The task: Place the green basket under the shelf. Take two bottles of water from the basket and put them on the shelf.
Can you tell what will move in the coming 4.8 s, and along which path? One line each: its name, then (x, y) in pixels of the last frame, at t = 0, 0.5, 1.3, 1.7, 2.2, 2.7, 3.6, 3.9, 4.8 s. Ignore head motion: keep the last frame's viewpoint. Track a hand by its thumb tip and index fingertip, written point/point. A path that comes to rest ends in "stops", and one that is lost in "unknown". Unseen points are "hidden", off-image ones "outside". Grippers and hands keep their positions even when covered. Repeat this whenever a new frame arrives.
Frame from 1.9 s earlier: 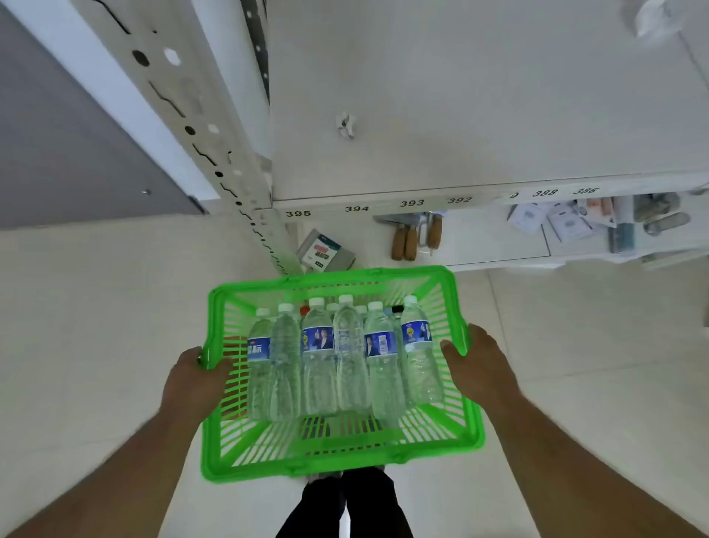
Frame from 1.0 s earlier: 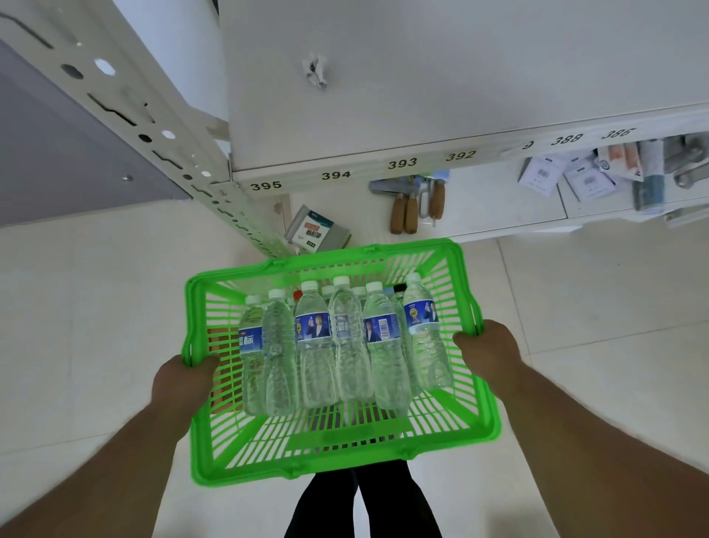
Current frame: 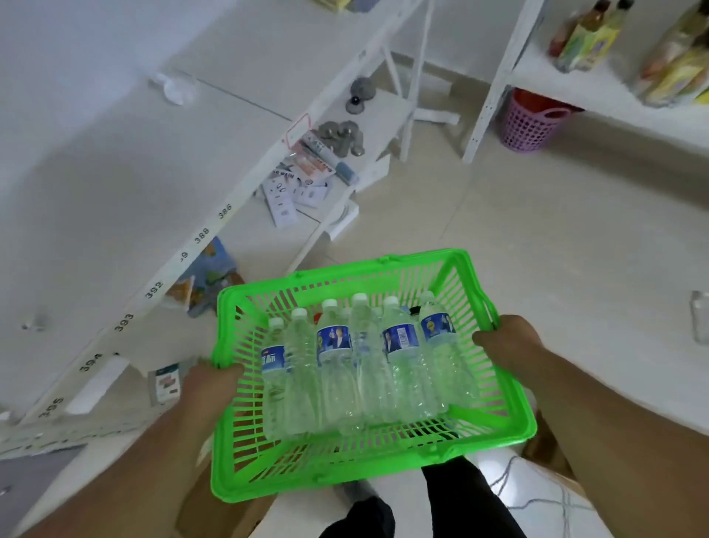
green plastic shopping basket: (368, 375) (471, 319) (522, 215) (517, 203) (505, 215) (497, 219) (504, 225) stops
unlabeled water bottle with white cap: (302, 372) (468, 264) (530, 124) (531, 119) (509, 151) (502, 163) (494, 169) (491, 175) (501, 153)
water bottle with blue and yellow label: (337, 364) (498, 268) (552, 131) (549, 126) (524, 156) (515, 168) (509, 172) (507, 172) (521, 153)
unlabeled water bottle with white cap: (371, 359) (539, 266) (585, 125) (575, 121) (542, 153) (531, 166) (528, 161) stops
blue-label water bottle with marked white cap: (405, 358) (558, 286) (597, 154) (584, 144) (550, 170) (539, 181) (540, 168) stops
water bottle with blue label and white characters: (275, 375) (453, 250) (524, 105) (527, 104) (507, 140) (499, 153) (496, 147) stops
clear water bottle with red cap: (317, 319) (483, 231) (547, 113) (546, 111) (522, 144) (514, 156) (508, 159) stops
left hand: (243, 369)/(236, 374) (418, 241)/(402, 251) (499, 109)/(492, 113) (504, 108)/(495, 113) (489, 142)/(484, 145) (482, 157)/(478, 157) (498, 170)/(483, 170) (497, 180)/(479, 181) (506, 160)/(496, 159)
right hand: (475, 341)/(485, 347) (630, 287)/(640, 296) (653, 167)/(661, 170) (628, 153)/(633, 157) (584, 179)/(587, 180) (568, 191)/(571, 193) (515, 161)/(517, 170) (508, 163)/(514, 166) (521, 142)/(526, 148)

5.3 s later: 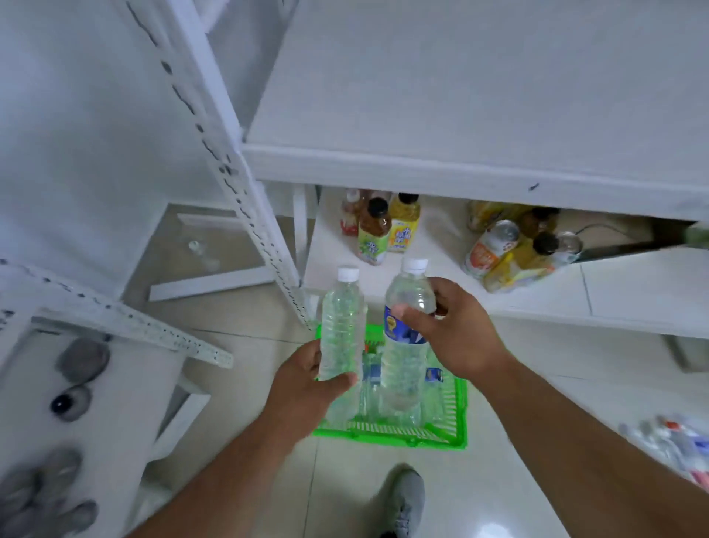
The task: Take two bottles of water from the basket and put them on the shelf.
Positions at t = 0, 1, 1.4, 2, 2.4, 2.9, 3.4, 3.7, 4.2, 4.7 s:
unlabeled water bottle with white cap: (342, 346) (564, 106) outside outside outside outside outside outside stops
water bottle with blue and yellow label: (405, 338) hidden outside outside outside outside outside outside outside outside
left hand: (352, 382)/(344, 353) (655, 389)/(570, 157) (571, 131)/(524, 15) outside outside outside outside outside outside (391, 90)/(362, 1)

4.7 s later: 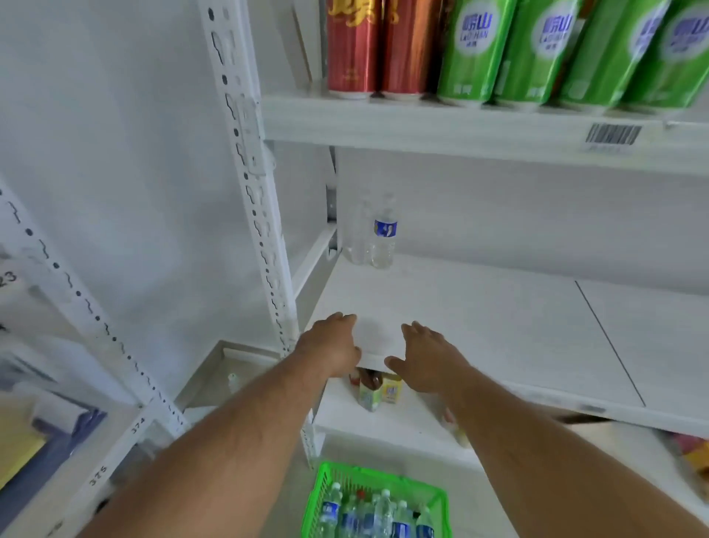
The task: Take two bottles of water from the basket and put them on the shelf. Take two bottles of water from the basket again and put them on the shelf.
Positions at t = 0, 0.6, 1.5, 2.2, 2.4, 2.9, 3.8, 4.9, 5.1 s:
unlabeled water bottle with white cap: (383, 514) (383, 514) (382, 522) (374, 519) (368, 504) (345, 467) (375, 379) (356, 255) (355, 246)
blue-label water bottle with marked white cap: (401, 521) (401, 521) (400, 536) (398, 528) (399, 508) (395, 476) (455, 369) (392, 249) (388, 240)
left hand: (359, 344)/(353, 307) (351, 496)/(341, 463) (390, 535)/(372, 525) (383, 535)/(372, 530) (377, 527)/(369, 515) (351, 508)/(344, 479) (386, 415)/(374, 385) (364, 278)/(354, 262) (363, 267)/(353, 252)
right hand: (386, 355)/(405, 328) (396, 506)/(416, 478) (399, 522)/(411, 533) (396, 513)/(405, 520) (396, 493)/(405, 497) (392, 454)/(398, 449) (441, 346)/(446, 331) (387, 240)/(396, 235) (384, 236)/(389, 232)

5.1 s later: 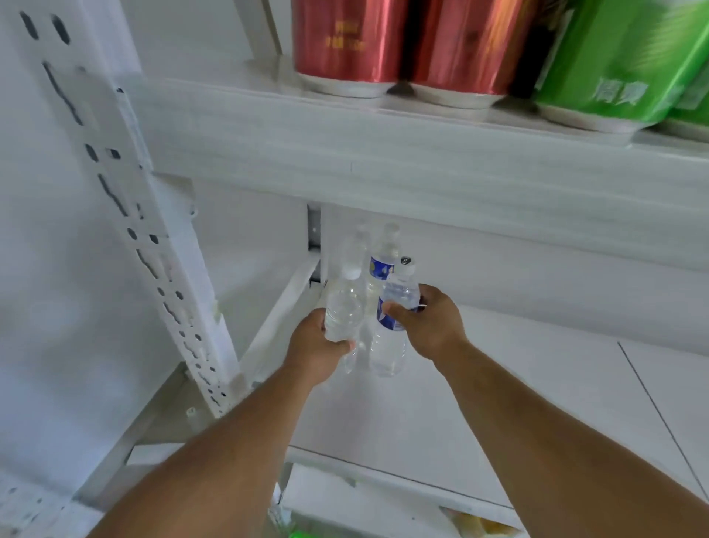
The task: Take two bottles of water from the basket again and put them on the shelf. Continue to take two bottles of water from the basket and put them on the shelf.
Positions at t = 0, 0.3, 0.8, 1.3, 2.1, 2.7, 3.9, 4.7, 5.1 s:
unlabeled water bottle with white cap: (345, 314) (347, 297) (346, 289) stops
blue-label water bottle with marked white cap: (394, 316) (387, 302) (385, 292) (384, 291) (385, 290) (387, 288) (380, 279) stops
left hand: (354, 343)/(341, 320) (357, 319)/(346, 300) (354, 310)/(345, 290) (353, 307)/(341, 281) (354, 310)/(339, 284) (338, 338)/(317, 305) outside outside outside
right hand: (387, 304)/(395, 297) (377, 288)/(388, 280) (375, 282)/(386, 277) (375, 280)/(386, 272) (375, 284)/(386, 274) (378, 296)/(413, 283) outside outside outside

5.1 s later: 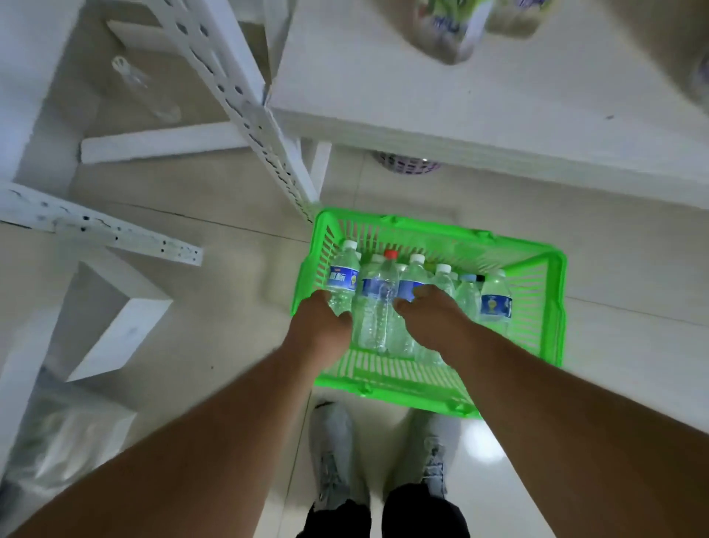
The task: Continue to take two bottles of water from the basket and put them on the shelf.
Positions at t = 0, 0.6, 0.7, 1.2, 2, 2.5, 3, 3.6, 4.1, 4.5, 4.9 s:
clear water bottle with red cap: (380, 300) (377, 295) (378, 294) (370, 296) (395, 286) hidden hidden hidden hidden hidden hidden
left hand: (345, 311)/(330, 301) (349, 306)/(339, 293) (355, 306)/(344, 291) (358, 303)/(337, 297) (369, 328)/(350, 312) unknown
right hand: (396, 299)/(409, 300) (385, 287)/(385, 289) (387, 283)/(387, 289) (377, 280)/(377, 287) (383, 265)/(398, 267) unknown

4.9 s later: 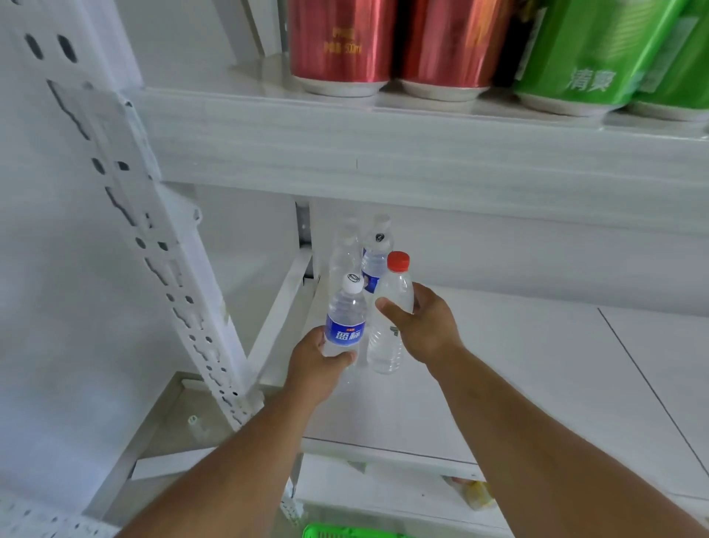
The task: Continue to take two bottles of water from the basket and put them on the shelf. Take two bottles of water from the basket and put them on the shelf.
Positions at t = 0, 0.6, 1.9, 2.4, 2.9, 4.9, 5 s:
water bottle with blue label and white characters: (345, 331) (340, 302) (340, 303) (340, 303) (340, 303) hidden hidden
clear water bottle with red cap: (390, 313) (377, 303) (376, 307) (376, 307) (376, 307) hidden hidden
left hand: (357, 351)/(336, 329) (351, 320)/(335, 300) (350, 397)/(328, 353) outside outside outside outside
right hand: (380, 300)/(388, 297) (367, 294)/(375, 283) (370, 389)/(408, 362) outside outside outside outside

